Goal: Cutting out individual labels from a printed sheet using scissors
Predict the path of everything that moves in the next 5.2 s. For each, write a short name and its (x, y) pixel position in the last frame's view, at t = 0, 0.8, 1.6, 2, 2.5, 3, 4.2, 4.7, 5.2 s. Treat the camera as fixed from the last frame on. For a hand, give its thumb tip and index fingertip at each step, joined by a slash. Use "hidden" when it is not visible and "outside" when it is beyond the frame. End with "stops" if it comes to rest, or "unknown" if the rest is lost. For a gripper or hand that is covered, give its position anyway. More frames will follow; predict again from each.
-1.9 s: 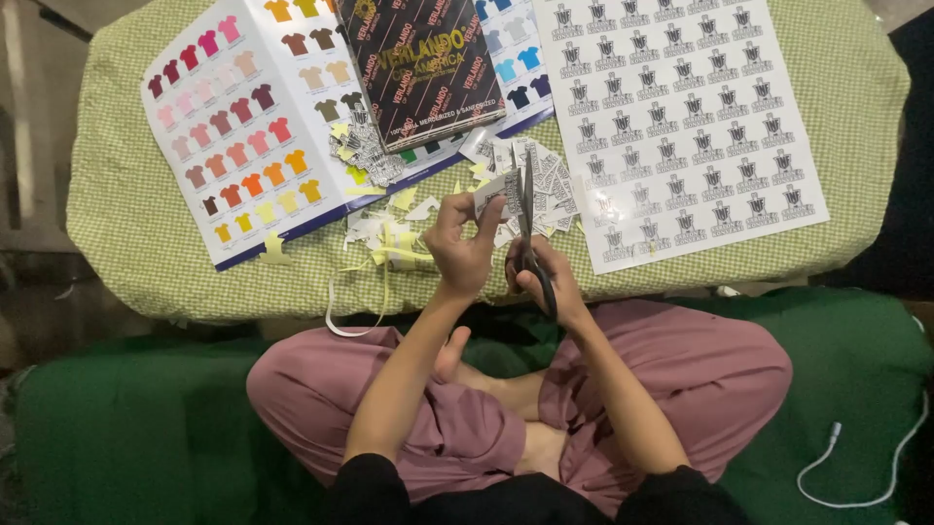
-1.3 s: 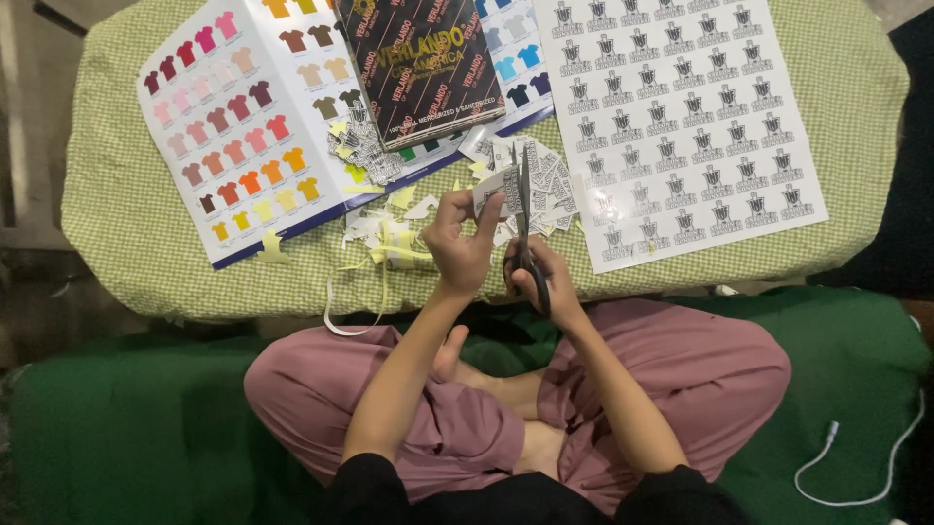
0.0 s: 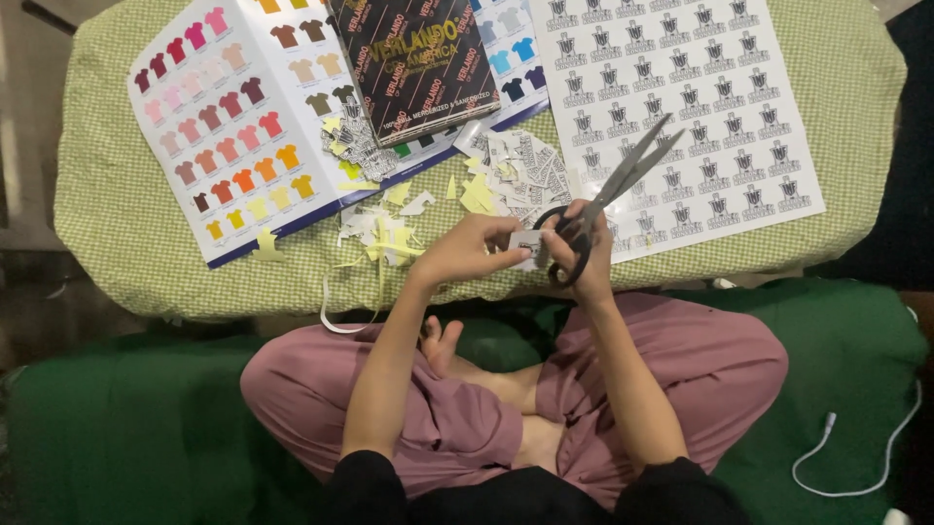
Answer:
black-handled scissors: (597, 204) (529, 229) (528, 229) (528, 237) stops
small printed label piece: (527, 244) (491, 168) (493, 174) (499, 186) (498, 185) (499, 187) (500, 194) stops
left hand: (525, 254)/(520, 254) (487, 187)/(484, 197) (494, 196)/(491, 206) (499, 210)/(492, 217) (497, 210)/(493, 217) (497, 210)/(493, 218) (498, 214)/(492, 223) (499, 216)/(488, 228) (499, 219)/(490, 231)
right hand: (542, 232)/(569, 216) (516, 265)/(511, 235) (519, 269)/(512, 250) (540, 284)/(507, 255) (534, 285)/(511, 262) (533, 282)/(511, 260) (542, 286)/(512, 263) (546, 290)/(511, 264) (549, 292)/(509, 265)

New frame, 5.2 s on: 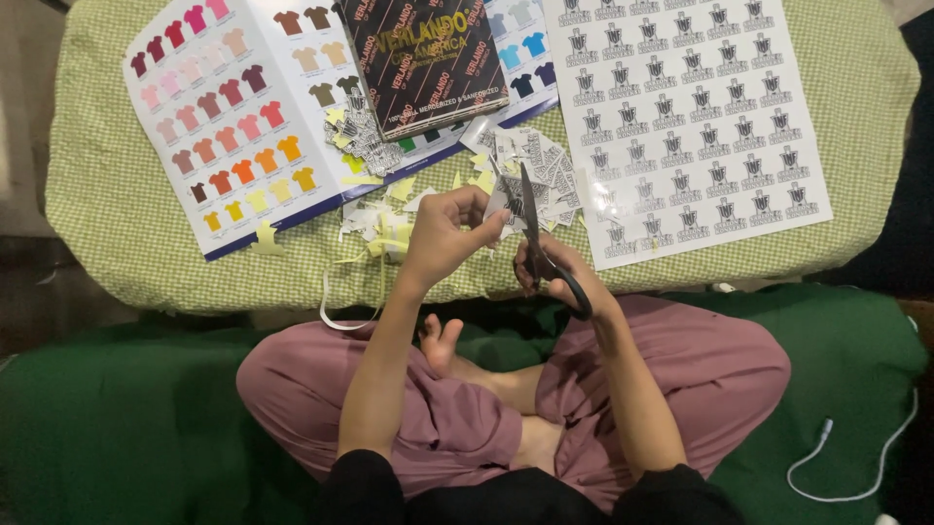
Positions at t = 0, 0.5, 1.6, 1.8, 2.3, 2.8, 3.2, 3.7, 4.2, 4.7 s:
small printed label piece: (506, 197) (510, 199) (520, 195) (521, 195) (514, 199) (520, 202) stops
left hand: (504, 216)/(495, 228) (507, 218)/(494, 231) (517, 214)/(505, 229) (522, 214)/(506, 231) (519, 197)/(515, 229) (522, 203)/(515, 227) (526, 205)/(519, 232) stops
right hand: (553, 292)/(513, 263) (559, 289)/(512, 257) (566, 286)/(517, 248) (557, 288)/(516, 246) (549, 290)/(511, 241) (554, 294)/(509, 252) (554, 293)/(509, 237) (555, 295)/(513, 230) (549, 290)/(512, 232) (546, 289)/(512, 224)

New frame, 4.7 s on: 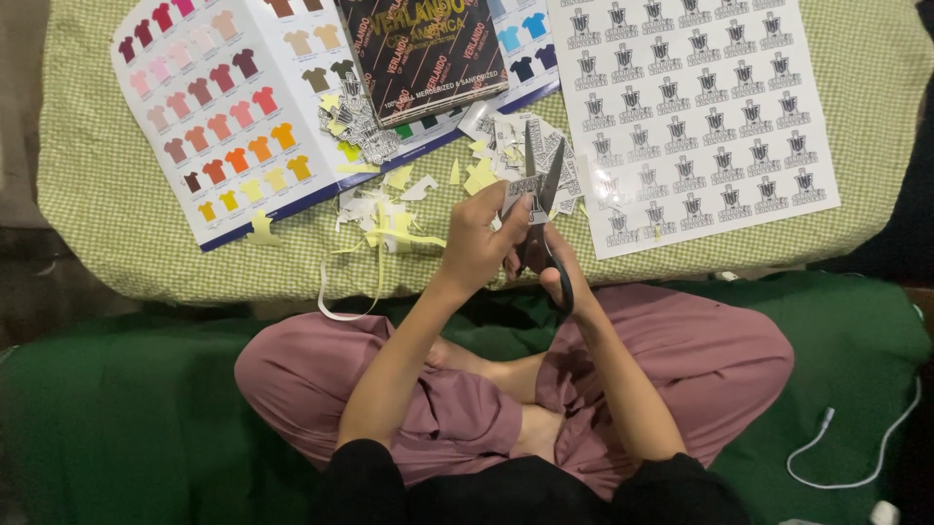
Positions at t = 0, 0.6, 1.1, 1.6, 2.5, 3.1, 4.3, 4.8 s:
small printed label piece: (524, 197) (527, 197) (526, 198) (525, 199) (528, 215) (545, 211) (550, 211) (553, 211)
left hand: (526, 196)/(521, 226) (528, 197)/(525, 226) (530, 198)/(526, 224) (528, 202)/(529, 219) (518, 190)/(521, 203) (530, 203)/(527, 220) stops
right hand: (546, 280)/(512, 213) (558, 276)/(524, 205) (555, 277)/(525, 207) (553, 277)/(524, 209) (545, 278)/(519, 209) (559, 274)/(511, 239) (548, 277)/(534, 223) (545, 273)/(522, 228)

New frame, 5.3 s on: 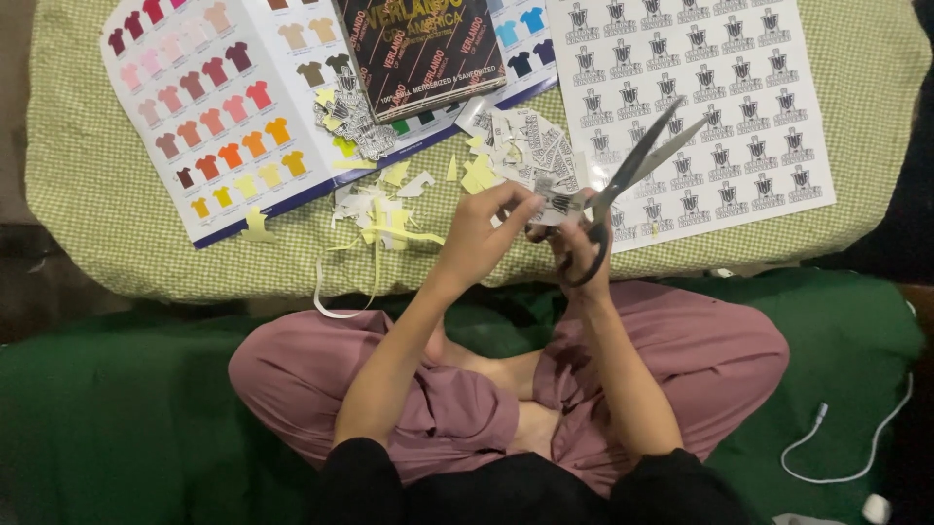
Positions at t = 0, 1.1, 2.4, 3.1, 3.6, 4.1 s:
black-handled scissors: (606, 198) (516, 230) (524, 223) stops
small printed label piece: (558, 204) (505, 162) (527, 171) (530, 173) stops
left hand: (541, 201)/(538, 215) (486, 167)/(489, 193) (506, 176)/(507, 198) (517, 177)/(513, 202) stops
right hand: (571, 222)/(581, 200) (508, 278)/(495, 242) (535, 286)/(493, 236) (546, 279)/(505, 240) stops

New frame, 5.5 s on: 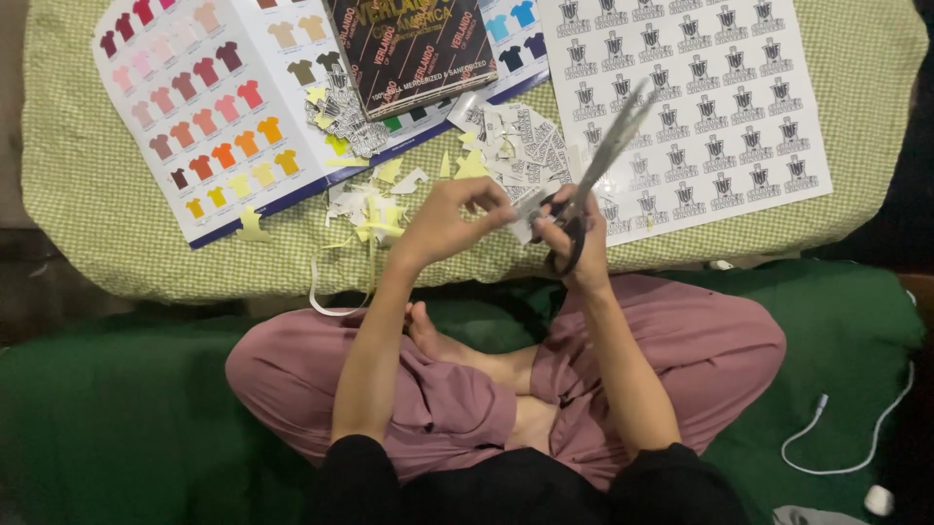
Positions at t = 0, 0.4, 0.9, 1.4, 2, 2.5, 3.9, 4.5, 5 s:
black-handled scissors: (584, 190) (602, 182) (511, 220) (521, 215) (531, 216) (531, 220) (535, 226) stops
small printed label piece: (531, 211) (560, 198) (492, 141) (519, 153) (537, 173) (538, 178) (531, 181) (531, 186) (533, 189)
left hand: (519, 215)/(507, 212) (538, 217)/(536, 224) (483, 164)/(487, 179) (514, 180)/(510, 193) (524, 192)/(515, 206) (528, 197)/(514, 197) (521, 195)/(514, 224) (523, 195)/(507, 226) (527, 202)/(509, 225)
right hand: (535, 219)/(558, 199) (571, 208)/(568, 206) (507, 274)/(490, 227) (520, 267)/(508, 200) (545, 289)/(509, 212) (545, 286)/(517, 204) (577, 302)/(512, 244) stops

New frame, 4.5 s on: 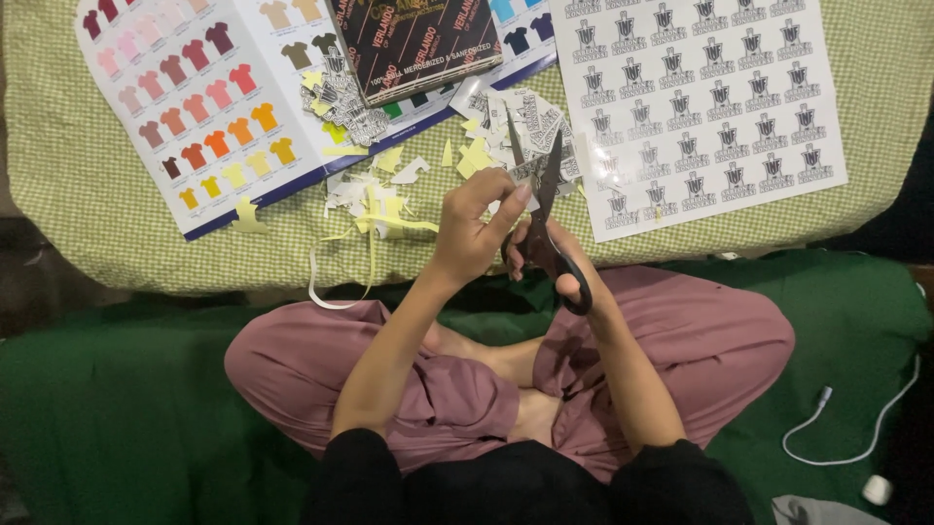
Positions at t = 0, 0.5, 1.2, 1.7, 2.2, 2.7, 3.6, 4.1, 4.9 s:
small printed label piece: (536, 175) (538, 178) (546, 178) (547, 178) (548, 177) (550, 179) (553, 185) (550, 185) (542, 183)
left hand: (527, 185)/(509, 217) (531, 193)/(511, 216) (536, 193)/(524, 224) (535, 190)/(527, 224) (533, 190)/(525, 224) (533, 196)/(520, 229) (536, 200)/(523, 239) (536, 200)/(517, 235) (524, 192)/(521, 212)
right hand: (582, 295)/(515, 236) (584, 294)/(519, 239) (583, 299)/(520, 236) (576, 304)/(517, 232) (576, 301)/(521, 238) (583, 300)/(520, 239) (577, 299)/(522, 239) (567, 300)/(522, 237) (556, 283)/(511, 222)

